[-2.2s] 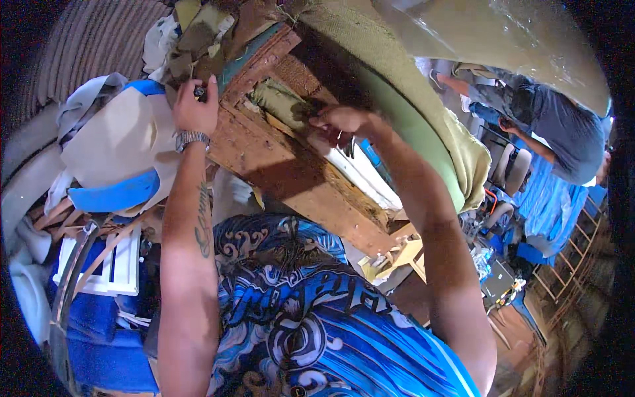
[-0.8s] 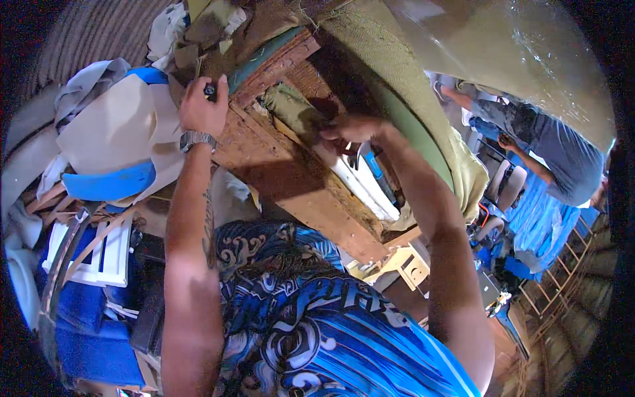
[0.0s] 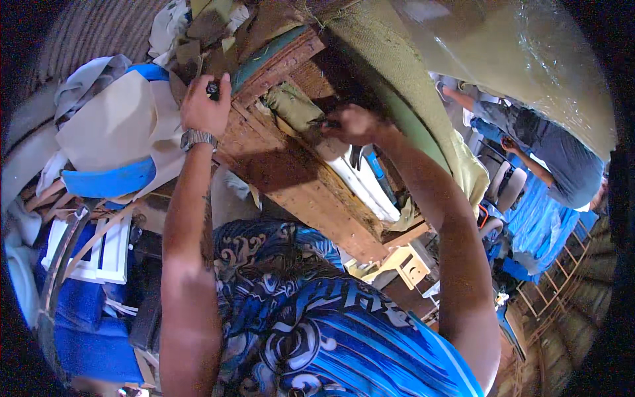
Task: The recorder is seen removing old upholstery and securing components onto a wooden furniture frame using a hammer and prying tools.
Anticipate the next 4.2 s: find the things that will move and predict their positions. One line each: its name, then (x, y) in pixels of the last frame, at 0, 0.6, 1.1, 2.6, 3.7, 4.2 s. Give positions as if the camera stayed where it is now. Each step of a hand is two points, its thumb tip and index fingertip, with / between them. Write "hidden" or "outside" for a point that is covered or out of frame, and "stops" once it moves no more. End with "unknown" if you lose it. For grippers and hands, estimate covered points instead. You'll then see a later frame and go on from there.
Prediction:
red-handled pliers: (325, 124) (330, 127) (322, 126) (322, 138) (320, 150) (314, 137)
right hand: (321, 130)/(331, 122) (331, 140)/(335, 132) (328, 134)/(333, 126) (320, 157)/(328, 139) (318, 152)/(319, 159) (307, 111)/(304, 133)

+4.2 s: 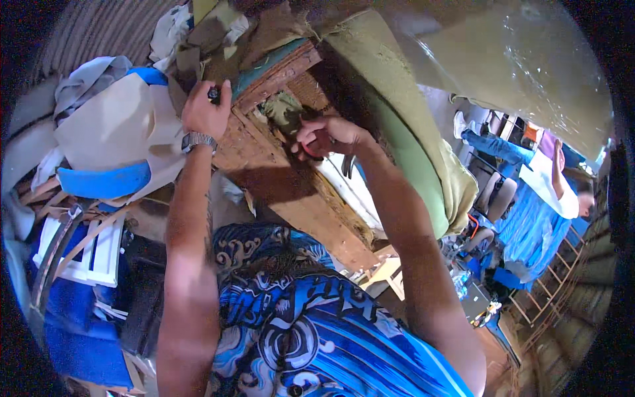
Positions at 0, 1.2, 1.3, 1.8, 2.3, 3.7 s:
red-handled pliers: (308, 145) (302, 145) (300, 145) (293, 144) (300, 124) (298, 138)
right hand: (302, 121)/(298, 141) (305, 120)/(294, 143) (305, 120)/(295, 142) (301, 123)/(289, 139) (295, 129)/(308, 126) (293, 111)/(287, 132)

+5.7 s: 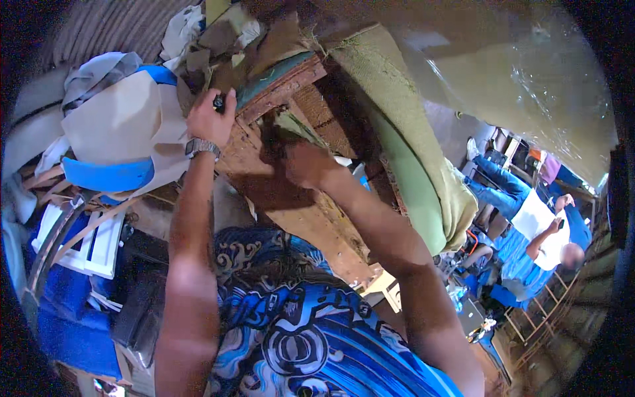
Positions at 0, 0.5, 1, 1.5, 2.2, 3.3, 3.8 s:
red-handled pliers: (281, 151) (295, 151) (311, 152) (312, 152) (323, 137) (299, 119) hidden
black and yellow screwdriver: (219, 102) (238, 115) (217, 127) (216, 123) (212, 124) (211, 123) (239, 111)
olive green fabric scrap: (294, 126) (291, 126) (287, 123) (287, 120) (279, 125) (283, 123) (306, 144)
left hand: (233, 93)/(219, 95) (254, 104)/(244, 96) (261, 128)/(265, 121) (260, 134)/(264, 124) (266, 138)/(263, 124) (264, 137)/(259, 126) (286, 141)/(288, 129)
right hand: (287, 165)/(296, 159) (274, 157)/(286, 150) (294, 137)/(292, 147) (295, 141)/(293, 141) (289, 126)/(293, 140) (298, 128)/(296, 121) (297, 197)/(302, 197)

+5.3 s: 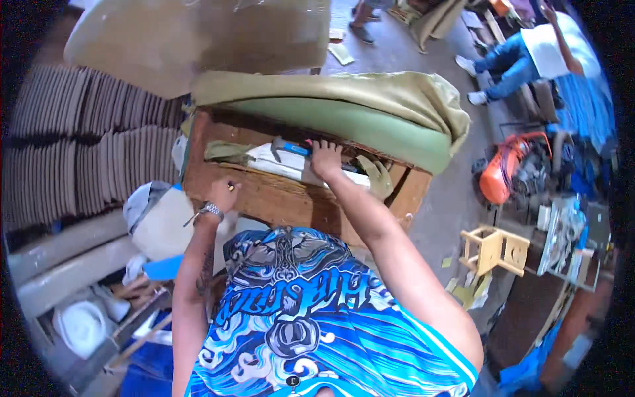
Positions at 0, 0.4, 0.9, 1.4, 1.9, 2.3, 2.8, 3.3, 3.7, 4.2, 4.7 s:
red-handled pliers: (310, 142) (340, 152) stops
black and yellow screwdriver: (210, 203) (228, 191) (207, 163) (291, 194) (290, 179) (289, 176) (295, 177) (296, 169) (292, 168) (299, 177) (295, 172)
blue-handled claw hammer: (300, 151) (299, 151) (300, 156) (340, 196) (352, 222) (344, 216) (323, 199) (321, 205) (348, 221) (366, 229) (356, 221)
left hand: (240, 185)/(234, 183) (253, 185)/(253, 177) (242, 155)/(243, 143) (301, 195)/(292, 193) (309, 190)/(303, 189) (307, 182)/(299, 181) (311, 188)/(310, 182) (313, 180)/(312, 176) (317, 176)/(311, 170) (321, 190)/(315, 183) (321, 180)/(313, 178)
right hand: (314, 154)/(317, 146) (310, 162)/(307, 150) (306, 160)/(311, 152) (335, 195)/(342, 197) (347, 223)/(351, 224) (341, 219)/(345, 221) (324, 193)/(321, 201) (324, 187)/(323, 198) (349, 213)/(340, 225) (365, 226)/(360, 235) (354, 221)/(352, 229)

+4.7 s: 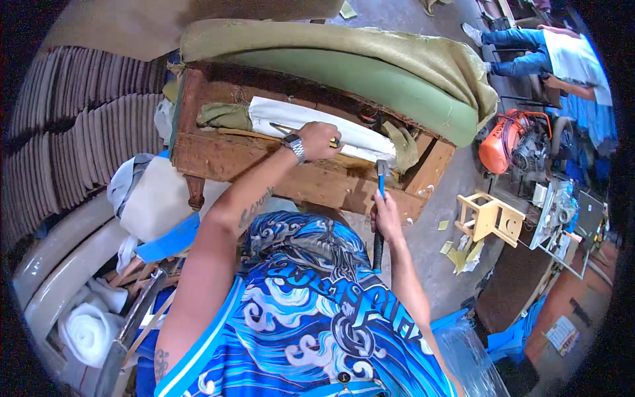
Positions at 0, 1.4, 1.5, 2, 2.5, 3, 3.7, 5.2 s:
black and yellow screwdriver: (312, 137) (316, 133) (316, 133) (324, 144) (327, 136) (331, 134) (321, 140) (365, 157)
blue-handled claw hammer: (381, 193) (359, 171) (352, 166) (381, 191) (379, 185) (410, 174) (390, 182) (404, 201)
left hand: (343, 147)/(332, 144) (339, 145)/(334, 141) (338, 147)/(330, 144) (348, 156)/(343, 154) (356, 142)/(342, 142) (351, 136)/(339, 136) (340, 160)/(337, 156) (390, 166)/(386, 162)
right hand: (377, 192)/(373, 200) (357, 155)/(353, 164) (354, 156)/(348, 170) (379, 187)/(373, 196) (377, 180)/(374, 191) (399, 168)/(392, 166) (395, 174)/(381, 183) (402, 196)/(395, 203)

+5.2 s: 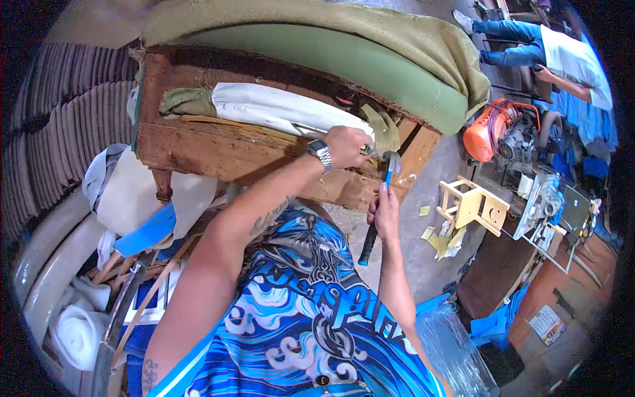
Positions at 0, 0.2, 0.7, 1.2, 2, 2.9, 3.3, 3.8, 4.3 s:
black and yellow screwdriver: (341, 142) (341, 141) (341, 144) (334, 142) (361, 150) (373, 142) (366, 140) (351, 160) (375, 162)
blue-handled claw hammer: (384, 191) (384, 192) (409, 190) (371, 187) (392, 203) (414, 189) (394, 177) (399, 220) (377, 254)
left hand: (369, 153)/(364, 148) (371, 150)/(363, 148) (363, 153)/(361, 148) (355, 162)/(350, 154) (383, 164)/(383, 157) (385, 151)/(382, 146) (382, 155)/(375, 151) (370, 176)/(365, 171) (394, 183)/(395, 179)
right hand: (382, 185)/(375, 192) (382, 186)/(374, 193) (402, 186)/(393, 185) (371, 176)/(363, 188) (392, 198)/(381, 205) (429, 173)/(421, 168) (396, 168)/(389, 177) (403, 213)/(390, 218) (381, 249)/(370, 251)

